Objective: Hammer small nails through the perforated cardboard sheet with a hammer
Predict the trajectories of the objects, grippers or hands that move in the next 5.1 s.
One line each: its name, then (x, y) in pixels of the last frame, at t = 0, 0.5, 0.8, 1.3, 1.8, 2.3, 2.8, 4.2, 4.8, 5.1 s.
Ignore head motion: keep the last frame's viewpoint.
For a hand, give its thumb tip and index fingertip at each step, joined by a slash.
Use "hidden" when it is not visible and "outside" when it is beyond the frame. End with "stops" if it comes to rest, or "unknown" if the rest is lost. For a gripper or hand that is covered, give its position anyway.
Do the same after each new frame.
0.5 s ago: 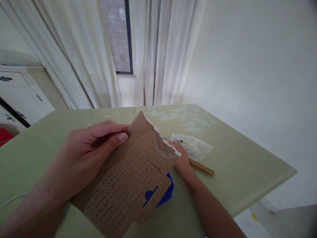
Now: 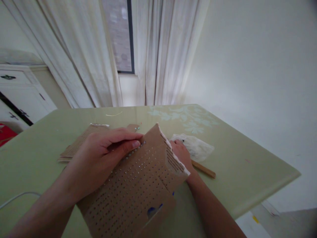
perforated cardboard sheet, red on one side, with nails: (136, 185) (145, 145) (159, 141) (144, 151) (144, 154) (143, 155) (142, 152) (128, 157) (136, 137) (127, 149)
left hand: (139, 141)/(146, 140) (132, 189)/(160, 184) (139, 162)/(147, 158) (133, 162)/(125, 159) (137, 167)/(140, 169) (135, 170)/(141, 175) (132, 168)/(135, 170) (120, 164)/(114, 152) (105, 156)/(96, 143) (123, 159)/(124, 154)
right hand: (163, 147)/(165, 145) (183, 140)/(158, 151) (170, 146)/(160, 142) (157, 156)/(156, 153) (158, 153)/(155, 149) (159, 154)/(156, 150) (158, 151)/(157, 149) (159, 157)/(148, 152) (168, 143)/(168, 157) (161, 153)/(161, 165)

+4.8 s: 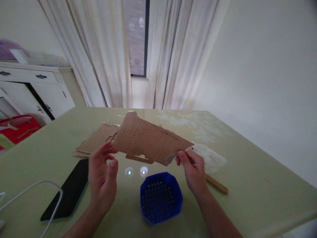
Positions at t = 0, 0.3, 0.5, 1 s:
perforated cardboard sheet, red on one side, with nails: (148, 140) (137, 151) (138, 153) (143, 160)
left hand: (118, 156)/(111, 143) (133, 161)/(134, 156) (131, 156)/(131, 153) (135, 164)/(137, 164)
right hand: (178, 150)/(177, 165) (171, 160)/(170, 172) (177, 156)/(171, 157) (170, 161)/(166, 158)

